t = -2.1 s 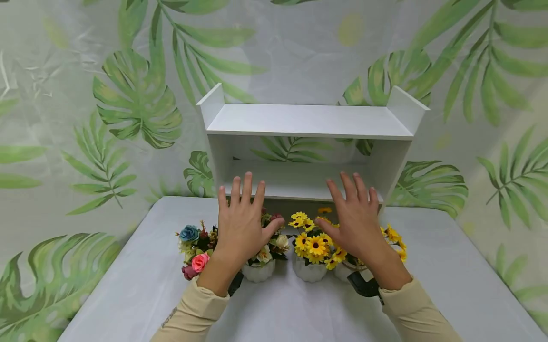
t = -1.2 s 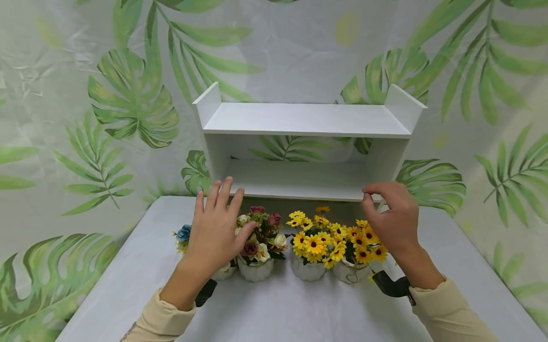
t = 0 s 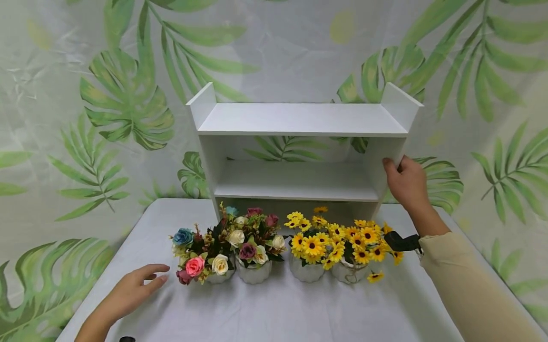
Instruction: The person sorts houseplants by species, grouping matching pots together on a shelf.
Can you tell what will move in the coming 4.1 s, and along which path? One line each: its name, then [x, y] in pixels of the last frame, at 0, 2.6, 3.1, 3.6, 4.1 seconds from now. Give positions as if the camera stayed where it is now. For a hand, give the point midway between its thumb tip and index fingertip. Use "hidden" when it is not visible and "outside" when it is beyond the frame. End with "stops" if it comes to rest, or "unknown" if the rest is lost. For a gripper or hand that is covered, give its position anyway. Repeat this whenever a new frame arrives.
white pot of pink, blue and cream roses: [210, 252] hidden [180, 205] [201, 170] [212, 96]

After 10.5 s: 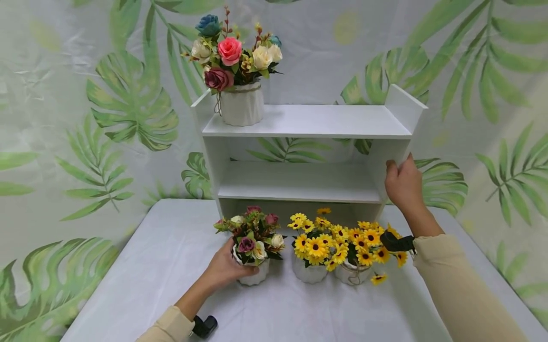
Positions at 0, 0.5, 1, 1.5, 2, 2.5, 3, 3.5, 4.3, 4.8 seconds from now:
white pot of mauve and cream roses: [252, 245] [242, 218] [249, 196] [260, 175] [275, 113] [330, 88] [339, 71] [328, 77] stops
left hand: [256, 249] [246, 223] [252, 205] [264, 185] [279, 133] [324, 106] [343, 84] [334, 86] [316, 94] [293, 179]

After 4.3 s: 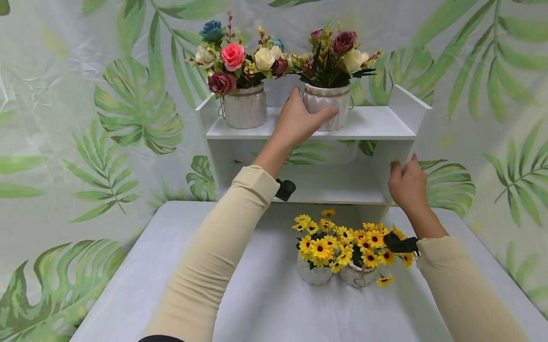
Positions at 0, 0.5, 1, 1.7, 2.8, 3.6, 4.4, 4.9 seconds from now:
white pot of yellow sunflowers: [318, 249] [318, 249] [318, 249] [318, 249] [317, 249] [277, 218] [260, 175] [259, 167]
left hand: [318, 96] [295, 181] [294, 255] [317, 251] [320, 252] [284, 229] [264, 181] [263, 171]

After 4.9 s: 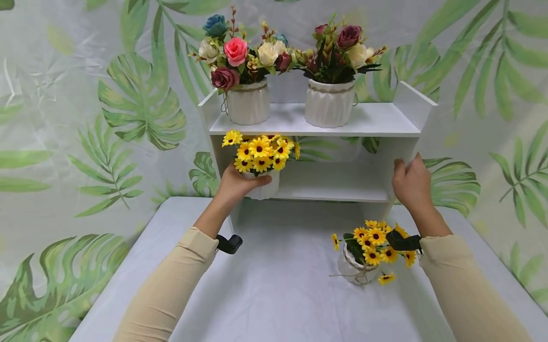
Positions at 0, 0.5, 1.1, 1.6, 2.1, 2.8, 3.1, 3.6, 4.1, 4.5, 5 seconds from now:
left hand: [265, 167] [262, 161] [256, 157] [251, 167] [307, 233] [344, 256] [356, 253] [366, 253] [367, 256] [363, 254] [358, 254]

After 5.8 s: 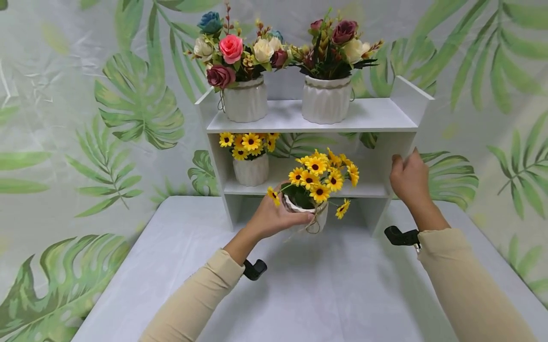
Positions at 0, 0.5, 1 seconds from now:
white pot of sunflowers with twine bow: [313, 190] [332, 161] [326, 161]
left hand: [310, 197] [329, 172] [328, 164]

